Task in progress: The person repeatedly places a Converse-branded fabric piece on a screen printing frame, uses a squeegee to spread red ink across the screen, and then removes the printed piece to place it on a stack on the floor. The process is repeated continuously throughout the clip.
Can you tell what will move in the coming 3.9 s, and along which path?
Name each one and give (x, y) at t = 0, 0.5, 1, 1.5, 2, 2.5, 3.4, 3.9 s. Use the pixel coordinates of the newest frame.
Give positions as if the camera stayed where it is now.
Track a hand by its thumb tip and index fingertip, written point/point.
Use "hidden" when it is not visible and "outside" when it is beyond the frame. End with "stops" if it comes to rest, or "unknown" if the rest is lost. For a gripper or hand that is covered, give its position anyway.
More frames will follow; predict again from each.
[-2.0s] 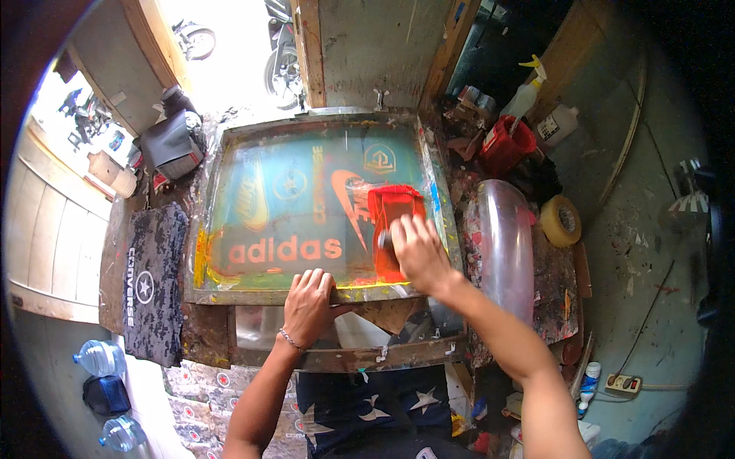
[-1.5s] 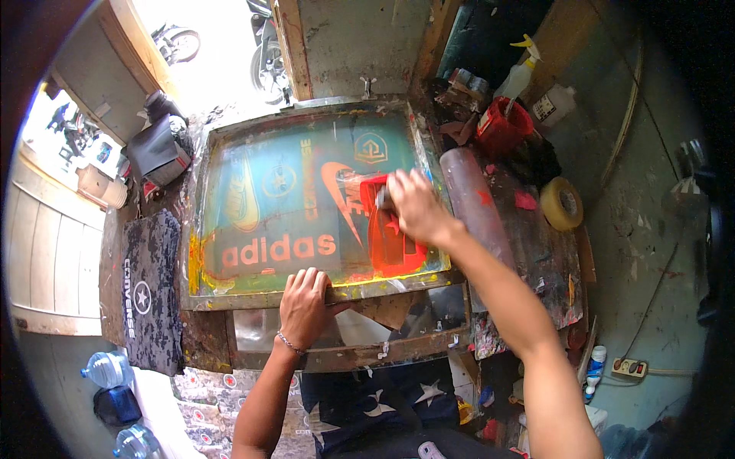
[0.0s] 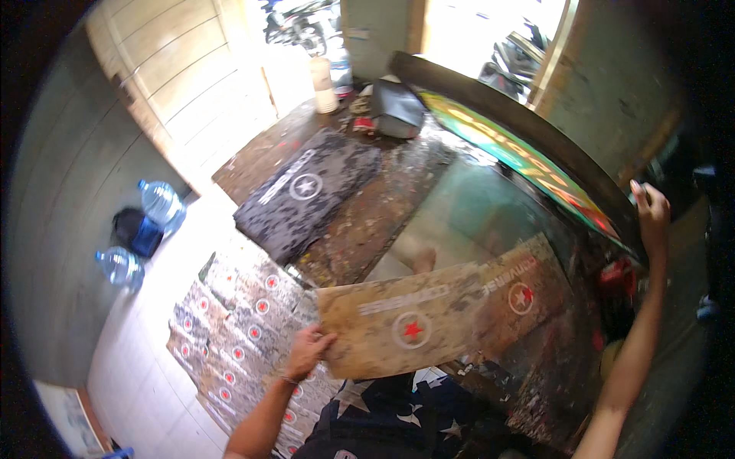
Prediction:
screen printing frame: (523, 155) (542, 156) (559, 150) (520, 161) (571, 180) stops
clear plastic sheet with red star: (528, 316) (528, 316) (528, 316) (528, 316) (528, 316) (528, 316) (528, 316) (540, 301)
tan camouflage Converse fabric piece: (402, 324) (267, 329) (296, 370) hidden hidden hidden hidden hidden
left hand: (328, 336)/(329, 334) (250, 366)/(247, 362) (327, 389)/(322, 392) (368, 299)/(368, 290) (452, 304)/(459, 275) (454, 304)/(459, 274) (454, 302)/(460, 272) (513, 335)/(515, 318)
right hand: (635, 183)/(639, 195) (655, 190)/(655, 180) (664, 187)/(661, 182) (635, 194)/(634, 191) (633, 169)/(634, 180) (632, 155)/(636, 163) (634, 162)/(636, 176) (635, 168)/(636, 182)

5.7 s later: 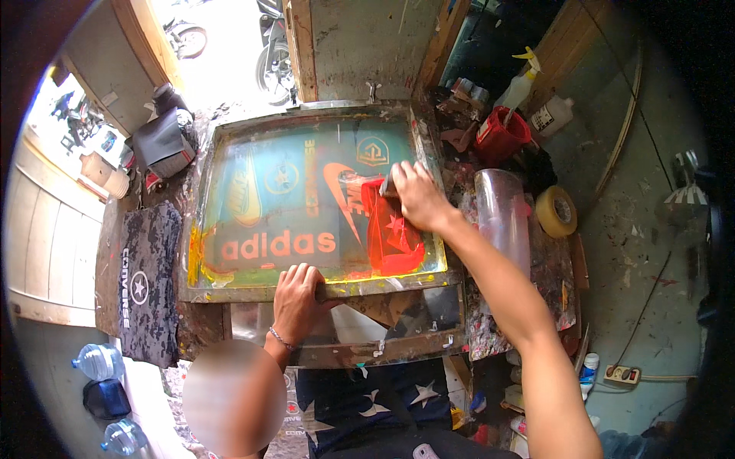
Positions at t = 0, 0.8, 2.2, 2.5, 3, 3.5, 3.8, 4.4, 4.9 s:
screen printing frame: (316, 204) (283, 122) (351, 50) (352, 38) (310, 92) (290, 74) (324, 59) (317, 63) (311, 67)
small squeegee: (390, 185) (437, 67) hidden hidden hidden hidden hidden hidden hidden
tan camouflage Converse fabric piece: (373, 308) (388, 228) (250, 417) (299, 420) hidden hidden hidden hidden hidden
green camouflage Converse fabric piece: hidden hidden (404, 214) (404, 214) (404, 214) (390, 228) stops
left hand: (338, 301)/(319, 283) (350, 276)/(343, 249) (273, 426)/(272, 427) (326, 417)/(330, 422) (226, 389)/(227, 388) (334, 281)/(323, 247) (330, 283)/(318, 249) (335, 286)/(316, 250) (341, 288)/(319, 253)
right hand: (405, 193)/(397, 173) (406, 71)/(442, 74) (490, 3)/(485, 11) (499, 8)/(496, 11) (463, 44)/(492, 60) (403, 5)/(440, 20) outside outside/(441, 3) outside/(438, 3)

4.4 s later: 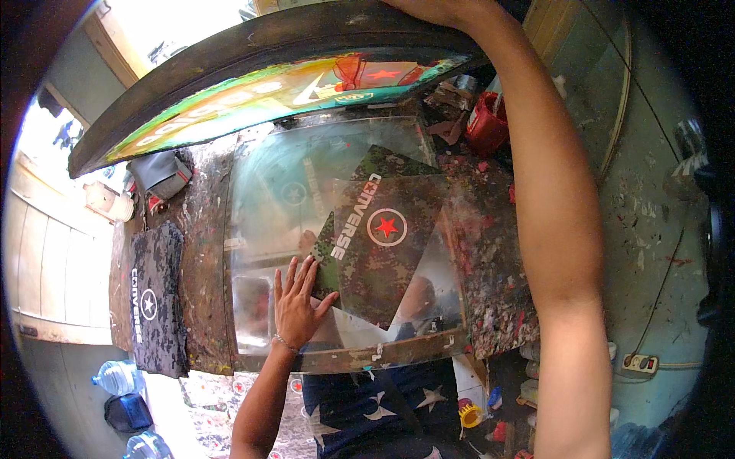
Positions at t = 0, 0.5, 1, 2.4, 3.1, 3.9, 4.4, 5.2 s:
screen printing frame: (276, 83) (271, 87) (270, 87) (306, 211) (308, 210) (250, 109) (288, 80) (325, 56)
small squeegee: hidden hidden hidden (383, 227) (390, 269) hidden hidden hidden
green camouflage Converse fabric piece: (380, 233) (380, 233) (381, 233) (376, 311) (376, 311) (305, 306) (265, 395) (327, 448)
left hand: (334, 295)/(313, 261) (340, 297)/(316, 264) (339, 298)/(315, 265) (339, 308)/(315, 289) (331, 303)/(310, 282) (279, 377)/(260, 363) (259, 438)/(257, 432) (350, 450)/(354, 453)
right hand: outside outside outside/(390, 1) (404, 224)/(389, 206) (389, 278)/(401, 258) outside unknown

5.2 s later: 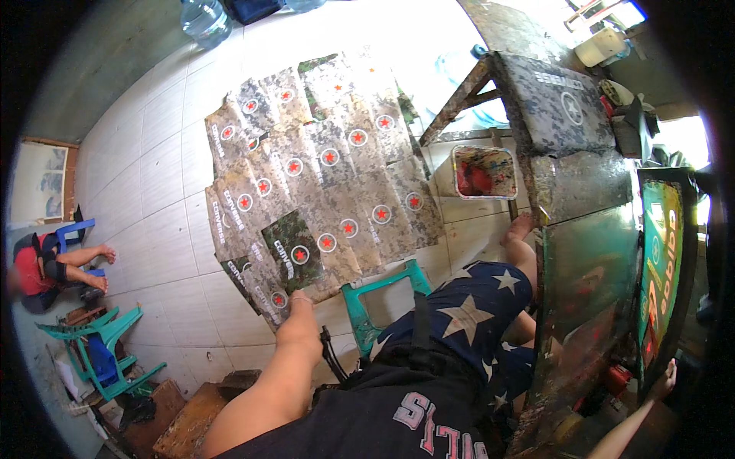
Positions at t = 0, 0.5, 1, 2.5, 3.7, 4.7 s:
screen printing frame: (664, 270) (665, 256) (681, 269) (682, 305) (678, 295) (677, 296)
green camouflage Converse fabric piece: (292, 251) (329, 270) (329, 270) hidden hidden hidden
grey camouflage Converse fabric piece: (557, 107) (557, 107) (586, 183) (586, 299) (585, 324) (586, 324)
left hand: (295, 278)/(289, 281) (542, 144)/(546, 124) (570, 212)/(573, 199) (581, 281)/(593, 266) (566, 297)/(585, 284) (565, 300)/(587, 285)
right hand: (673, 360)/(673, 356) (679, 350)/(671, 364) (696, 338)/(691, 340) unknown

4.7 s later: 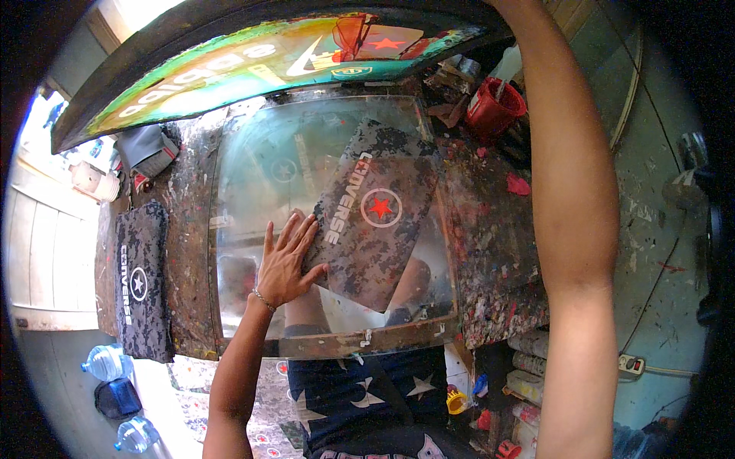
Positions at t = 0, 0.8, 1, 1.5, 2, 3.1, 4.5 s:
screen printing frame: (270, 60) (271, 61) (270, 60) (267, 62) (268, 62) (272, 65) (294, 184)
grey camouflage Converse fabric piece: (373, 213) (374, 213) (375, 213) (374, 213) (374, 213) (373, 213) (359, 289)
left hand: (326, 266)/(314, 221) (323, 263)/(312, 220) (324, 265)/(312, 219) (326, 272)/(311, 227) (324, 269)/(308, 226) (327, 272)/(310, 226) (315, 279)/(291, 252)
right hand: outside outside outside outside outside outside (380, 252)/(397, 217)

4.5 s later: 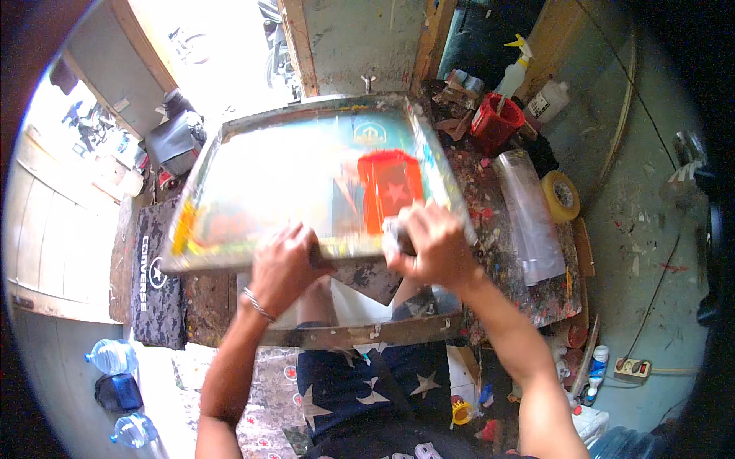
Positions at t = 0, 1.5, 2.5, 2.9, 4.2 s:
screen printing frame: (316, 184) (281, 153) (325, 63) (335, 47) (273, 89)
small squeegee: (396, 235) (406, 115) hidden hidden hidden
grey camouflage Converse fabric piece: (370, 279) (370, 279) (251, 410) (291, 457) outside
left hand: (330, 271)/(310, 244) (306, 215)/(289, 189) (247, 439)/(243, 432) outside (190, 289)/(174, 275)
right hand: (390, 245)/(405, 215) (379, 127)/(413, 106) unknown

